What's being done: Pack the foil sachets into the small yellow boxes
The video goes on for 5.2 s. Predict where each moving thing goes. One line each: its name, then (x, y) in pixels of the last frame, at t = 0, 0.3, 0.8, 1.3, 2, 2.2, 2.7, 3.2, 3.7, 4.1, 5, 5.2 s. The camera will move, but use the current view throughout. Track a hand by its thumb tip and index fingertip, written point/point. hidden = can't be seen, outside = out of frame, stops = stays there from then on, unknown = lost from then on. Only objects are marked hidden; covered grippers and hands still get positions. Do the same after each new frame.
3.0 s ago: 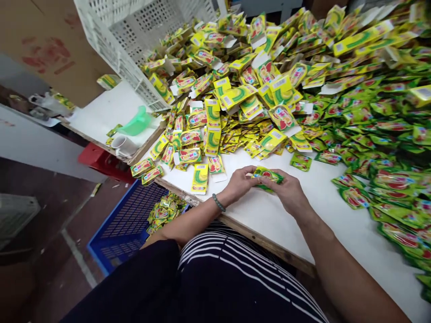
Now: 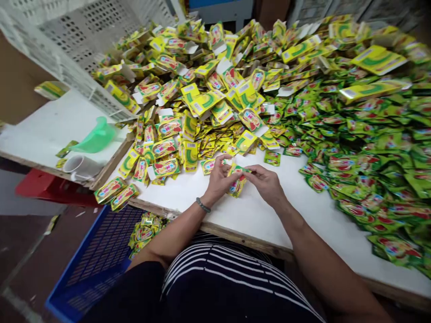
small yellow box: (236, 182) (242, 187) (240, 185) (241, 187) (233, 190) (236, 191) (235, 196) (174, 193) (157, 192) stops
small yellow box: (210, 165) (210, 165) (210, 165) (210, 165) (210, 165) (210, 165) (210, 165) (210, 165) (210, 165) (210, 165) (210, 165) (229, 185)
green and yellow foil sachets: (272, 158) (272, 158) (272, 158) (272, 158) (272, 158) (272, 158) (272, 158) (272, 158) (262, 171) (261, 173) (259, 170) (266, 167)
right hand: (244, 174)/(243, 172) (247, 174)/(247, 167) (246, 173)/(244, 172) (251, 177)/(248, 176) (241, 178)/(235, 170) (247, 176)/(240, 172) (245, 181)/(238, 179) (255, 165)/(253, 156) (257, 175)/(262, 163) (259, 173)/(259, 169) (254, 175)/(254, 170) (262, 165)/(265, 162)

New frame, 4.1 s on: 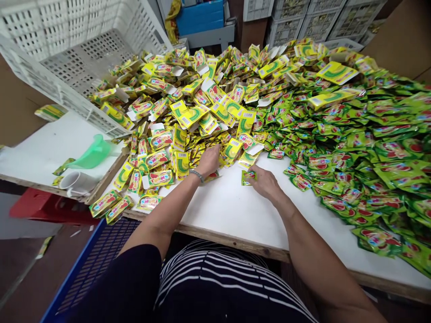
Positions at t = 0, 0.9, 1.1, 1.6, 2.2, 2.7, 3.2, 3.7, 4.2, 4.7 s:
small yellow box: (211, 176) (211, 176) (218, 191) (222, 189) (225, 195) (225, 193) (226, 186) (227, 186) stops
green and yellow foil sachets: (249, 178) (243, 175) (250, 172) (244, 170) (240, 179) (234, 179) hidden hidden hidden hidden
left hand: (219, 163)/(221, 154) (238, 180)/(236, 168) (233, 178)/(222, 167) (230, 183)/(224, 175) (235, 192)/(233, 185) (235, 189)/(231, 185) (231, 176)/(232, 175) (227, 175)/(226, 167) (226, 175)/(224, 170) (231, 179)/(231, 173)
right hand: (247, 178)/(247, 174) (239, 179)/(240, 176) (246, 170)/(250, 168) (239, 170)/(242, 165) (235, 180)/(236, 177) (233, 178)/(234, 178) (233, 173)/(234, 177) (236, 175)/(239, 167) (232, 176)/(231, 170) (234, 177)/(235, 176)

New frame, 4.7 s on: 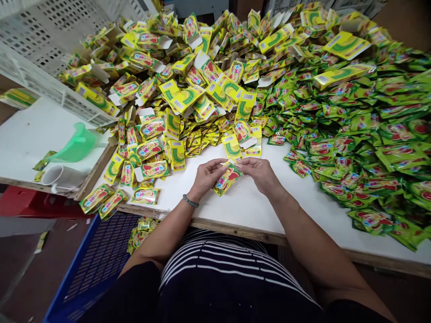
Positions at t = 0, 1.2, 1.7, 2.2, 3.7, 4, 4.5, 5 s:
small yellow box: (227, 179) (157, 192) (152, 191) stops
small yellow box: (177, 154) (177, 154) (199, 160) (173, 165) stops
small yellow box: (232, 146) (232, 146) (232, 146) (232, 146) (185, 192) (191, 181) (202, 179) (205, 181)
green foil sachet: (300, 169) (287, 161) (263, 161) (250, 165) (169, 177) (171, 170) (197, 168) (204, 170)
small yellow foil sachet: hidden hidden hidden hidden hidden hidden (230, 152) (218, 162)
left hand: (230, 168)/(230, 162) (161, 175)/(159, 169) (200, 162)/(193, 149) (215, 165)/(211, 158) (188, 181)/(193, 177) (193, 169)/(195, 166) (209, 169)/(205, 166) (212, 173)/(211, 165)
right hand: (234, 166)/(234, 164) (279, 166)/(290, 164) (260, 158)/(257, 154) (245, 164)/(249, 157) (193, 156)/(181, 154) (208, 152)/(204, 151) (234, 151)/(240, 150) (221, 164)/(222, 164)

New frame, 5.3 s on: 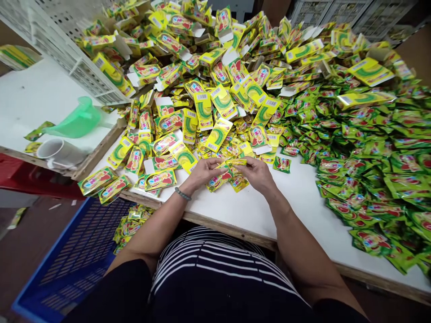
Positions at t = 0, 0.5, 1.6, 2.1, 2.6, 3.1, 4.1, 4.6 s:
small yellow box: (219, 179) (222, 178) (220, 170) (219, 175) (222, 178) (216, 178) (166, 187) (146, 192)
left hand: (230, 172)/(228, 164) (233, 178)/(231, 167) (223, 158)/(216, 149) (226, 165)/(220, 157) (229, 170)/(219, 159) (221, 163)/(213, 157) (157, 200)/(162, 185) (100, 207)/(89, 188)
right hand: (234, 165)/(234, 167) (231, 166)/(235, 162) (233, 161)/(239, 148) (227, 166)/(227, 159) (229, 165)/(229, 165) (225, 171)/(221, 162) (227, 175)/(224, 171) (230, 175)/(227, 173)

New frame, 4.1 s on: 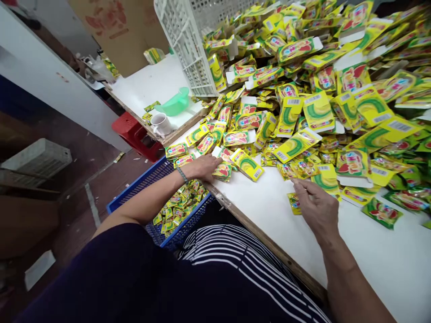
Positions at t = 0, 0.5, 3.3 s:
small yellow box: (222, 170) (205, 168) hidden
left hand: (212, 178)/(219, 167) (176, 165)/(173, 148) (346, 195)/(336, 196)
right hand: (295, 184)/(290, 179) (299, 185)/(293, 182) (379, 202)/(367, 192)

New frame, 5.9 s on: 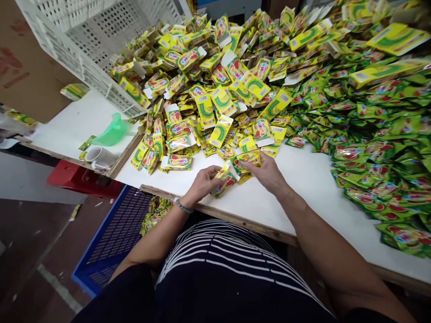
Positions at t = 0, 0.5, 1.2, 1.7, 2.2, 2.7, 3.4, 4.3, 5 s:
small yellow box: (226, 179) (233, 193) (233, 192) (226, 195) (225, 198) (221, 194) (220, 196) (227, 200) (224, 199)
green and yellow foil sachets: (247, 161) (242, 170) (245, 170) (234, 177) (233, 178) (238, 176) hidden hidden hidden
left hand: (231, 178)/(227, 173) (238, 194)/(228, 184) (238, 192)/(233, 185) (235, 193)/(226, 183) (231, 192)/(226, 185) (223, 192)/(211, 178) (222, 189)/(215, 181) (228, 194)/(222, 182) (224, 187)/(219, 177)
right hand: (239, 163)/(241, 157) (237, 170)/(242, 169) (240, 173)/(244, 173) (234, 179)/(239, 181) (230, 178)/(229, 177) (228, 178)/(227, 176) (225, 183)/(223, 174) (232, 184)/(229, 186) (226, 180)/(222, 179)

